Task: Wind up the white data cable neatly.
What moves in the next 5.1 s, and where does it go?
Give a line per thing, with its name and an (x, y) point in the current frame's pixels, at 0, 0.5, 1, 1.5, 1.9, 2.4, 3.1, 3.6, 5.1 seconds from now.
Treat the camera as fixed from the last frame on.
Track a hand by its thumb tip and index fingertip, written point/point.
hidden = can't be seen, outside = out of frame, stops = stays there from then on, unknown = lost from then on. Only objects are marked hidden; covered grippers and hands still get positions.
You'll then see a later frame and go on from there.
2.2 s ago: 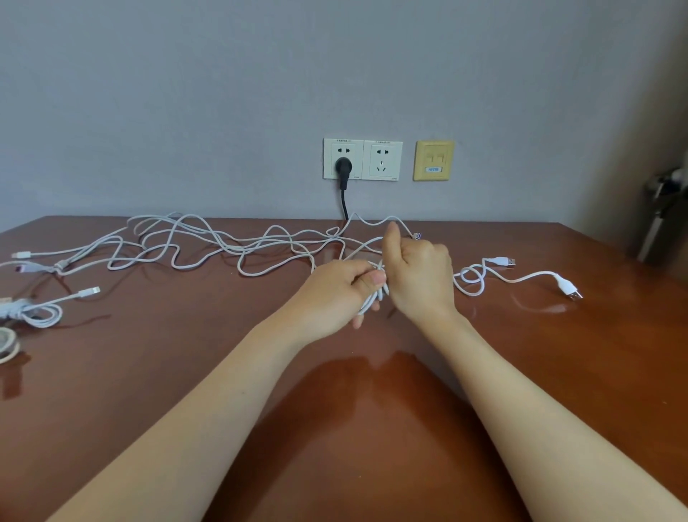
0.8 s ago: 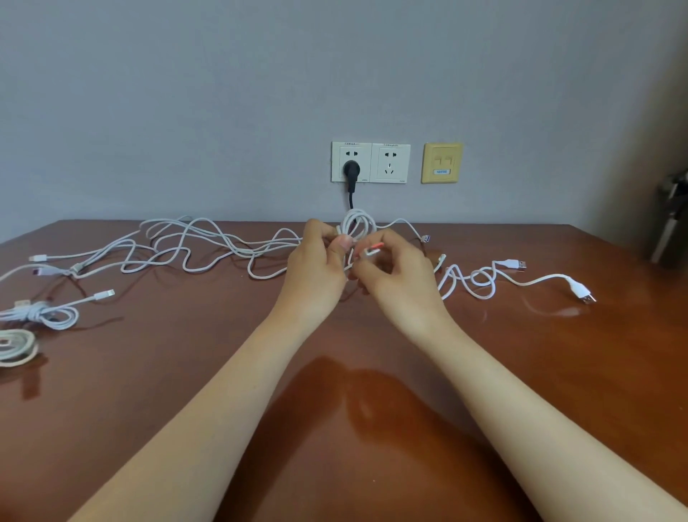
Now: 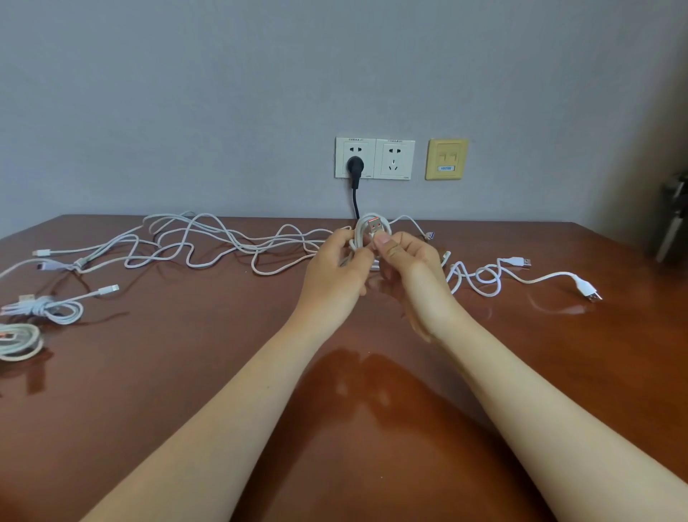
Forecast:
white data cable with orange-tipped USB plug: (370, 232) (367, 233) (377, 238) (376, 238) (375, 253) (372, 259) (368, 275) (343, 278) (50, 404)
left hand: (369, 244)/(378, 245) (367, 247)/(375, 225) (380, 258)/(385, 226) (379, 255)/(386, 227) (369, 265)/(389, 234) (375, 254)/(386, 225) (371, 276)/(372, 245) (342, 269)/(326, 256) outside/(9, 414)
right hand: (372, 232)/(373, 254) (365, 239)/(366, 257) (373, 242)/(378, 256) (375, 237)/(385, 255) (384, 261)/(395, 261) (379, 242)/(377, 256) (371, 257)/(372, 277) (354, 284)/(358, 280) (20, 424)/(13, 422)

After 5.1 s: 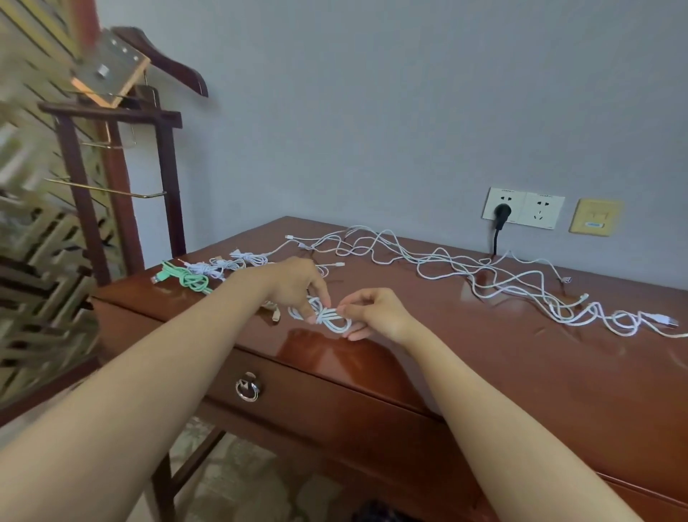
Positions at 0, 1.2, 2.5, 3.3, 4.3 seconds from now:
white data cable with orange-tipped USB plug: (324, 314) (309, 333) stops
long white data cable: (460, 272) (460, 272) (495, 301) (502, 290) (493, 291)
left hand: (315, 324)/(329, 307) (421, 303)/(439, 313) (514, 297)/(511, 303) (496, 269)/(508, 290) (509, 283)/(529, 293)
right hand: (337, 312)/(338, 309) (469, 318)/(464, 321) (503, 305)/(508, 308) (537, 287)/(535, 301) (511, 299)/(509, 316)

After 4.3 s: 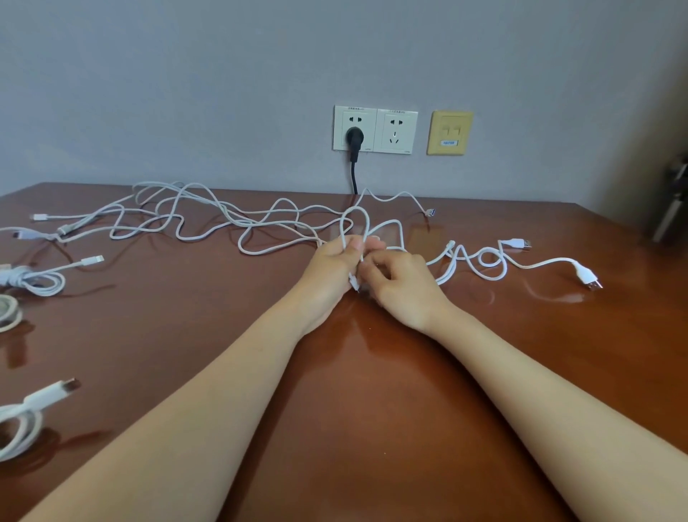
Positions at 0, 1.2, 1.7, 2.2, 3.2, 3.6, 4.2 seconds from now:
long white data cable: (356, 242) (354, 271) (362, 285) (350, 275) (339, 243) (346, 250) (344, 253)
left hand: (359, 238)/(385, 248) (368, 266)/(374, 263) unknown
right hand: (365, 260)/(365, 285) (372, 239)/(367, 247) (381, 241)/(370, 244) (377, 234)/(374, 245) (391, 242)/(387, 253) (363, 251)/(371, 270) (351, 248)/(347, 260)

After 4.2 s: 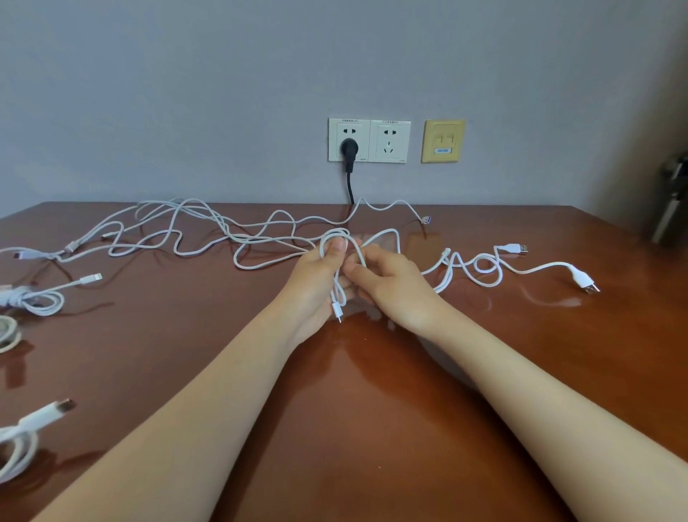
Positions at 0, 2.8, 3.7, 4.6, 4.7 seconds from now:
long white data cable: (339, 264) (359, 304) (344, 245) stops
left hand: (345, 236)/(369, 241) (388, 296)/(388, 302) (347, 240)/(358, 260) (358, 246)/(367, 260) (355, 245)/(366, 262)
right hand: (345, 260)/(340, 272) (374, 250)/(408, 279) (369, 253)/(368, 276) (359, 267)/(376, 266) (358, 267)/(375, 270)

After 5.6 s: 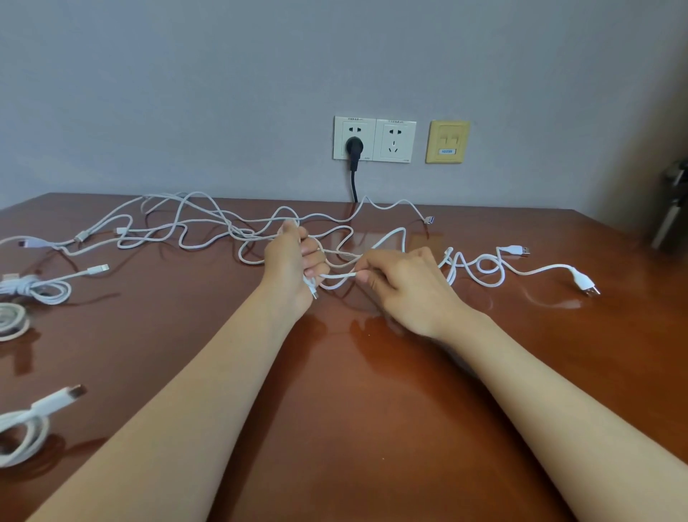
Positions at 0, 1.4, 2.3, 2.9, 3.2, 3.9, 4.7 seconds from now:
long white data cable: (310, 276) (348, 275) (351, 267) (359, 263) (364, 275) (351, 282) (371, 256)
left hand: (294, 222)/(302, 235) (381, 259)/(373, 284) (366, 225)/(372, 263) (396, 252)/(392, 272) (392, 258)/(385, 290) (365, 247)/(366, 283) (382, 244)/(379, 269)
right hand: (360, 266)/(358, 276) (376, 267)/(377, 258) (374, 252)/(378, 254) (377, 251)/(378, 246) (383, 255)/(377, 250) (384, 261)/(383, 274) (395, 234)/(402, 260)

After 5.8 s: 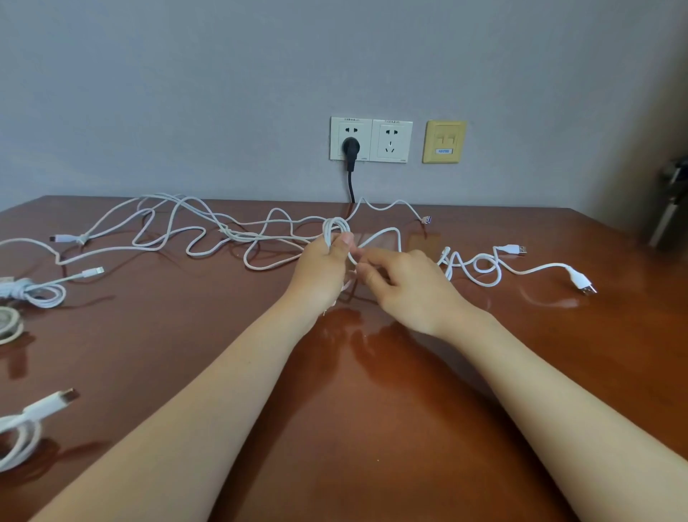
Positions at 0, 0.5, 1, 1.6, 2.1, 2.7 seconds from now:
long white data cable: (337, 237) (312, 264) (297, 261) (341, 285) (367, 275) (316, 247)
left hand: (344, 231)/(359, 252) (301, 207)/(312, 222) (307, 229)/(307, 236) (356, 216)/(383, 264) (404, 264)/(380, 296) (318, 209)/(326, 240)
right hand: (357, 260)/(350, 273) (351, 270)/(363, 288) (348, 277)/(351, 280) (346, 261)/(354, 263) (380, 243)/(380, 246) (382, 236)/(375, 249)

